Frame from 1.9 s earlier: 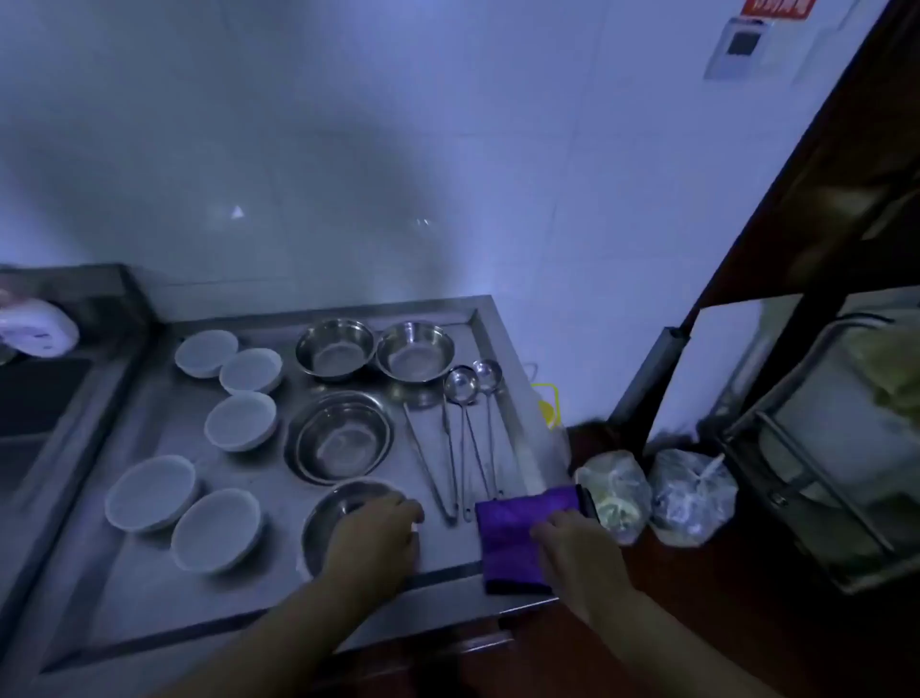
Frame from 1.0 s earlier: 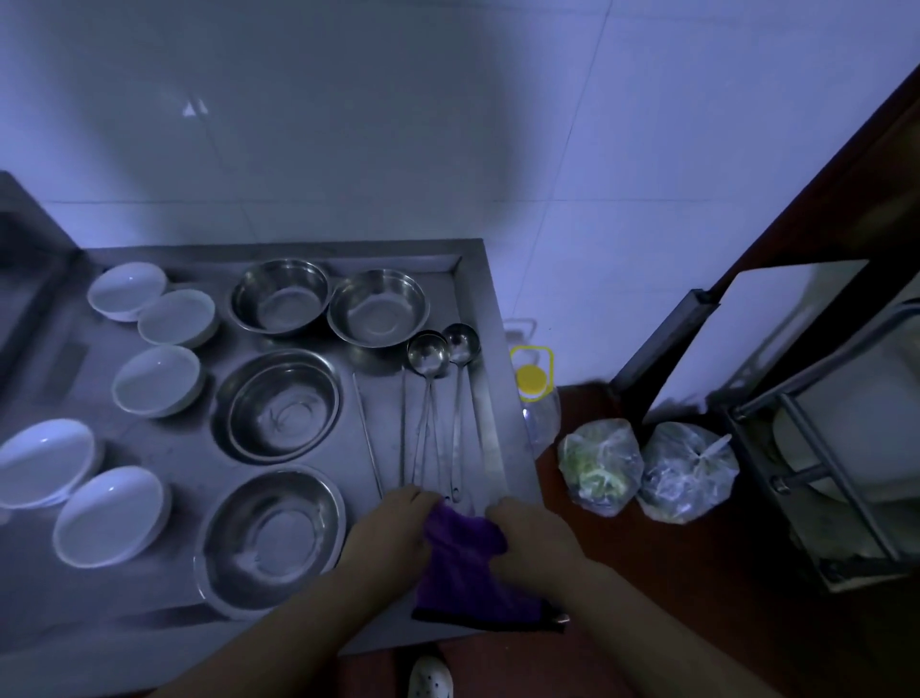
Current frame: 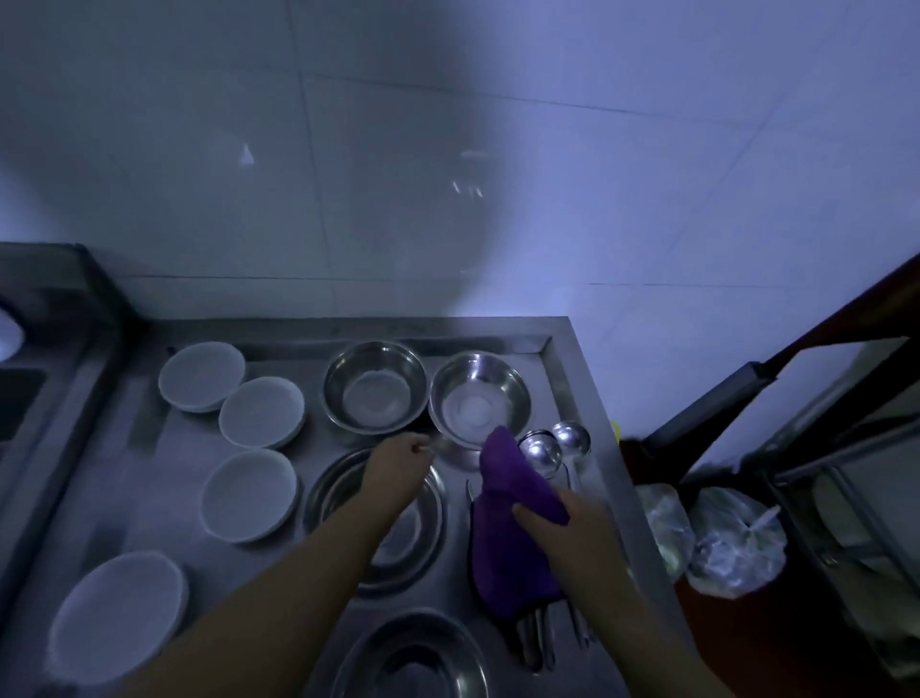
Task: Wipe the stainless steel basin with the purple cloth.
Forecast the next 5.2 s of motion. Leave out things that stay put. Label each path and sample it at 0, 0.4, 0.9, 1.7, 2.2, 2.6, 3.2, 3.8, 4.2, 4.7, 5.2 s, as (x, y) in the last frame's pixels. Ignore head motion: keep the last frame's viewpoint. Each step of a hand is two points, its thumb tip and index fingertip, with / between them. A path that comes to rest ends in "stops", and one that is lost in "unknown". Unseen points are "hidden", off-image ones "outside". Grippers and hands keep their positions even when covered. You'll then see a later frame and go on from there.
purple cloth: (509, 530) (532, 523) (530, 548) (170, 607) outside outside outside outside outside outside outside
wide shallow stainless steel basin: (479, 399) (480, 400) (477, 396) (139, 548) outside outside outside outside outside outside outside
left hand: (427, 457)/(437, 459) (463, 438)/(463, 442) (445, 453)/(446, 442) outside outside outside outside unknown
right hand: (512, 514)/(529, 528) (536, 518)/(537, 514) (525, 535)/(532, 523) (167, 684)/(161, 610) outside outside outside outside outside outside outside

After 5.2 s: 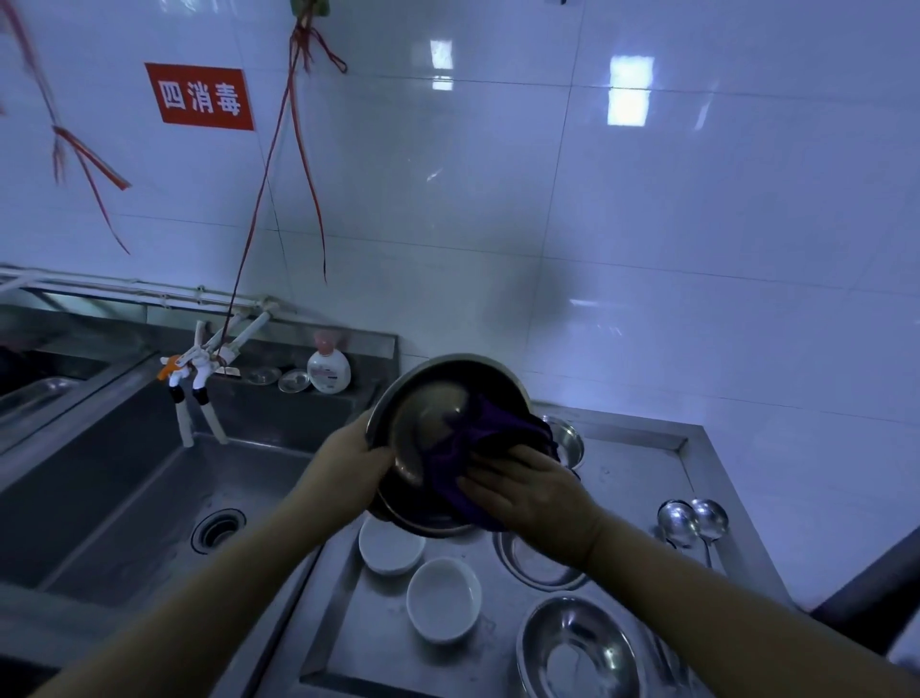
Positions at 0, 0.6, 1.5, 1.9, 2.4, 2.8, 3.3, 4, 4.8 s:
purple cloth: (479, 449) (466, 457) (466, 462) (471, 448) (487, 470) (495, 453) (518, 443) (484, 435) (473, 407)
wide shallow stainless steel basin: (450, 443) (447, 439) (463, 419) (462, 397) (458, 452) (470, 417) (454, 463) (484, 409) (447, 433)
left hand: (388, 457)/(414, 436) (378, 446)/(408, 426) (403, 421)/(428, 399) (418, 416)/(411, 399) (393, 445)/(417, 435) (448, 489)/(441, 415) (418, 468)/(428, 477) (413, 399)/(469, 417) (390, 404)/(446, 417)
right hand: (486, 482)/(463, 473) (479, 519)/(452, 460) (433, 518)/(422, 462) (444, 468)/(438, 446) (494, 491)/(470, 485) (499, 479)/(484, 472) (525, 455)/(521, 428) (433, 503)/(435, 451) (440, 448)/(443, 397)

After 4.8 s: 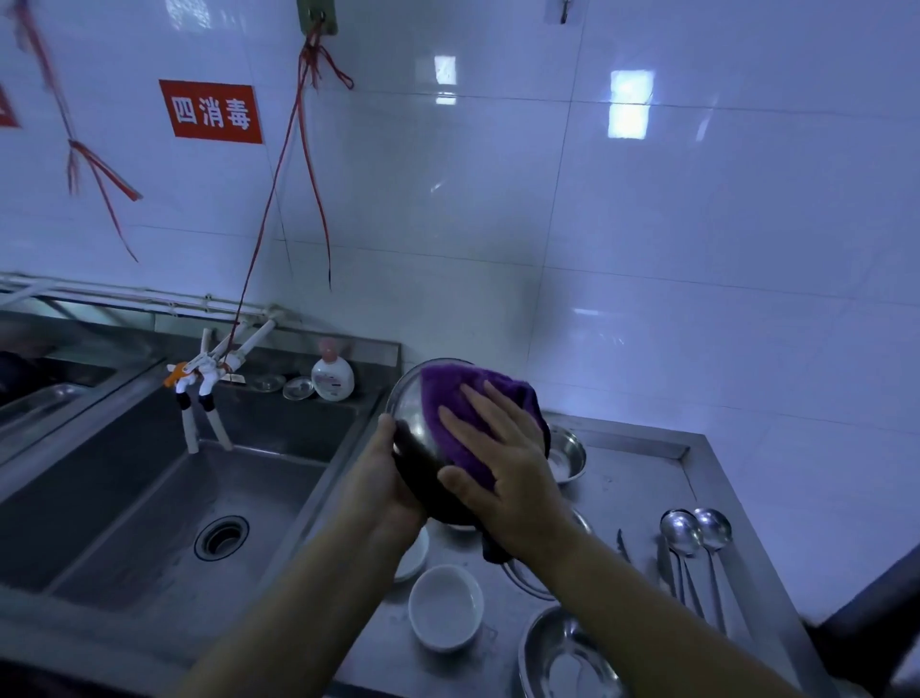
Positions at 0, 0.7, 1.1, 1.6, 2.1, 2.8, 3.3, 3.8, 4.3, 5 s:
purple cloth: (474, 413) (465, 373) (471, 432) (535, 458) (536, 459) (538, 417) (439, 521) (421, 546) (411, 552) (422, 540)
wide shallow stainless steel basin: (448, 439) (458, 432) (453, 398) (451, 390) (455, 442) (448, 435) (445, 496) (280, 553) (333, 477) (341, 472)
left hand: (393, 410)/(448, 423) (409, 408)/(449, 409) (405, 406)/(447, 413) (384, 382)/(427, 378) (412, 406)/(429, 422) (405, 537)/(431, 518) (390, 593)/(408, 592) (219, 646)/(237, 629) (286, 544)/(298, 530) (293, 530)/(306, 516)
right hand: (442, 453)/(445, 403) (467, 413)/(450, 378) (460, 482)/(446, 456) (542, 445)/(526, 439) (550, 432)/(534, 425) (534, 417)/(527, 396) (440, 545)/(419, 535) (437, 563)/(415, 544) (423, 565)/(406, 539) (431, 541)/(422, 518)

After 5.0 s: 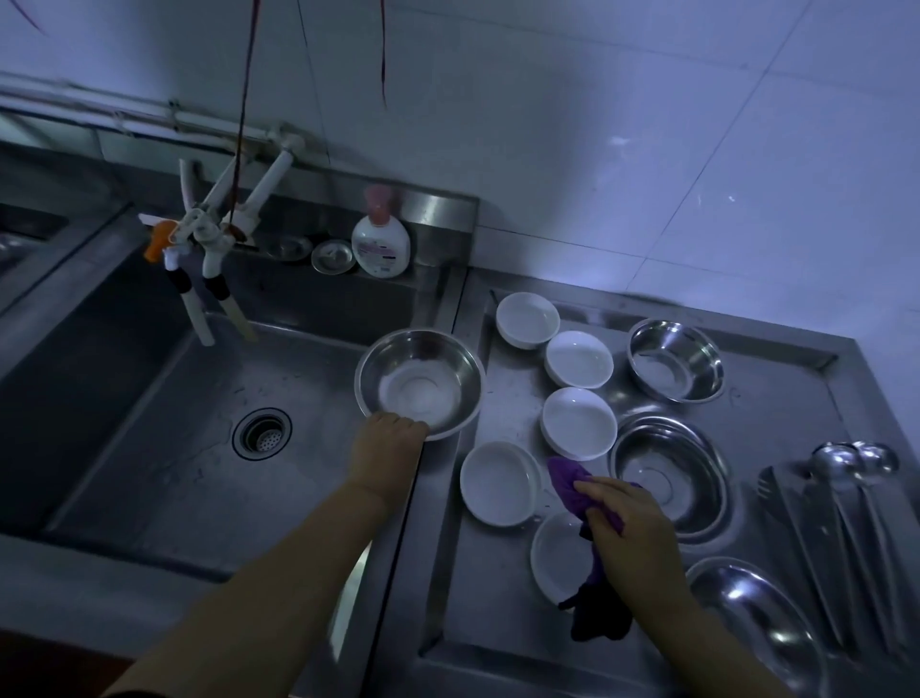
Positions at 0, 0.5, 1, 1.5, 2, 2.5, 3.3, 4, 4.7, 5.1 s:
purple cloth: (582, 515) (647, 523) (810, 479) (835, 458) (830, 444) (821, 434) (775, 398) (785, 388) (797, 393) (827, 347)
small deep stainless steel basin: (674, 361) (674, 361) (674, 361) (671, 364) (695, 380) (699, 374) (774, 352) (809, 340) (767, 314) (777, 337)
left hand: (388, 481)/(407, 468) (481, 463)/(490, 426) (679, 414)/(663, 400) (679, 384)/(674, 391) (694, 411)/(688, 413) (663, 395)/(667, 412) (715, 391)/(764, 385) (763, 427)/(889, 355) (729, 405)/(787, 320) (785, 348)/(917, 213)
right hand: (594, 517)/(579, 485) (652, 516)/(637, 482) (818, 480)/(805, 447) (835, 456)/(831, 424) (829, 445)/(826, 414) (824, 465)/(826, 433) (711, 504)/(715, 406) (748, 453)/(732, 404) (758, 451)/(748, 412) (871, 386)/(820, 369)

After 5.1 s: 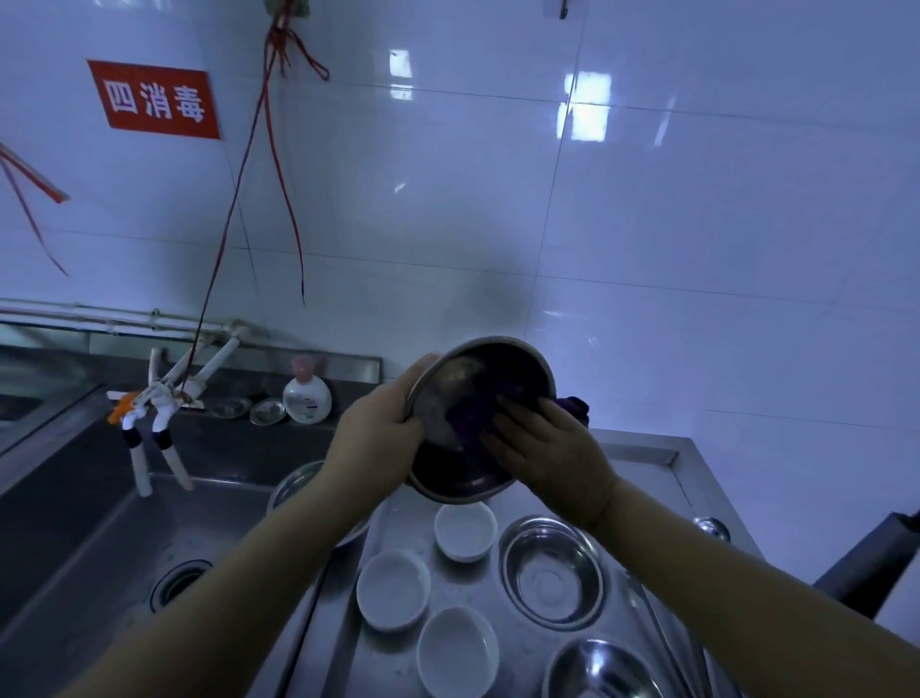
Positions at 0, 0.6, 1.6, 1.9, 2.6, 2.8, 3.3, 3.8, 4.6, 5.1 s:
purple cloth: (486, 417) (474, 459) (474, 451) (473, 473) (478, 476) (499, 482) (465, 478) (509, 430) (508, 519) (561, 462)
small deep stainless steel basin: (479, 417) (466, 446) (475, 413) (489, 452) (495, 450) (486, 487) (486, 441) (503, 472) (499, 475) (486, 507)
left hand: (424, 413)/(447, 353) (413, 429)/(456, 392) (440, 464)/(423, 410) (426, 455)/(462, 403) (433, 482)/(464, 410) (438, 476)/(490, 429) (435, 483)/(452, 418) (456, 507)/(469, 422) (482, 551)/(476, 446) (449, 491)/(459, 507)
right hand: (507, 434)/(490, 430) (488, 476)/(472, 479) (460, 484)/(453, 468) (489, 498)/(470, 491) (485, 500)/(469, 495) (515, 496)/(497, 502) (467, 552)/(457, 497) (488, 478)/(476, 436) (533, 543)/(508, 540) (543, 473)/(556, 433)

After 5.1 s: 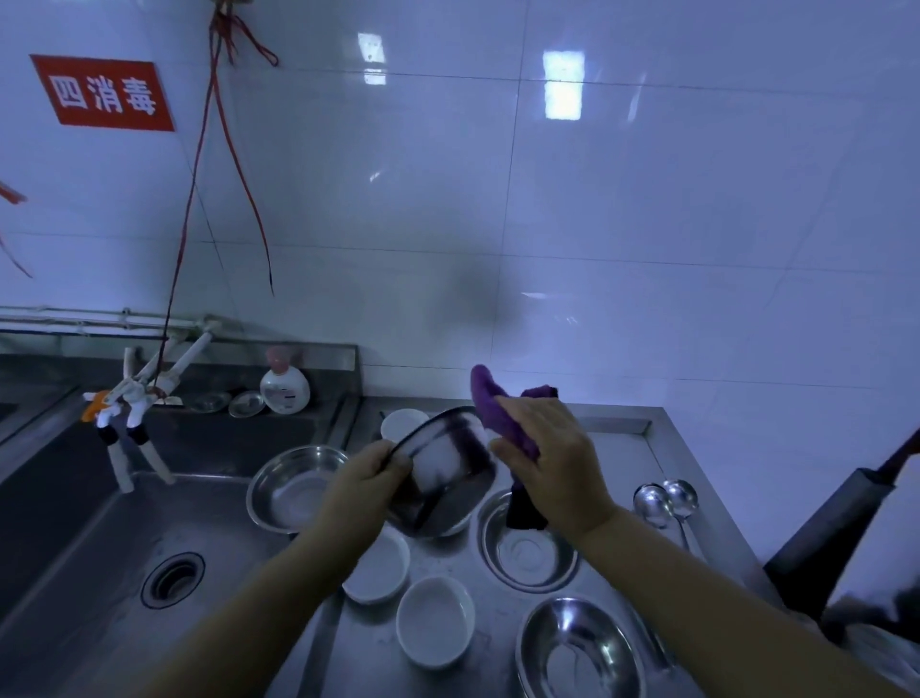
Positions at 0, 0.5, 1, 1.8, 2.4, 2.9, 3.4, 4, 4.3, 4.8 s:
purple cloth: (506, 425) (454, 441) (506, 438) (472, 426) (466, 430) (478, 428) (504, 438) (503, 414) (454, 400) (488, 441)
small deep stainless steel basin: (440, 472) (463, 462) (452, 459) (448, 447) (449, 425) (453, 416) (447, 430) (440, 453) (436, 468) (420, 457)
left hand: (404, 460)/(413, 473) (388, 419)/(451, 440) (403, 431)/(430, 440) (396, 432)/(444, 432) (413, 426)/(439, 428) (396, 429)/(417, 427) (390, 446)/(417, 439) (367, 420)/(393, 429) (376, 410)/(415, 428) (363, 419)/(388, 424)
right hand: (488, 436)/(503, 399) (433, 487)/(425, 467) (511, 402)/(492, 386) (476, 465)/(447, 440) (464, 475)/(435, 447) (463, 469)/(446, 442) (494, 467)/(477, 443) (518, 425)/(486, 404) (454, 441)/(427, 422) (495, 410)/(468, 380)

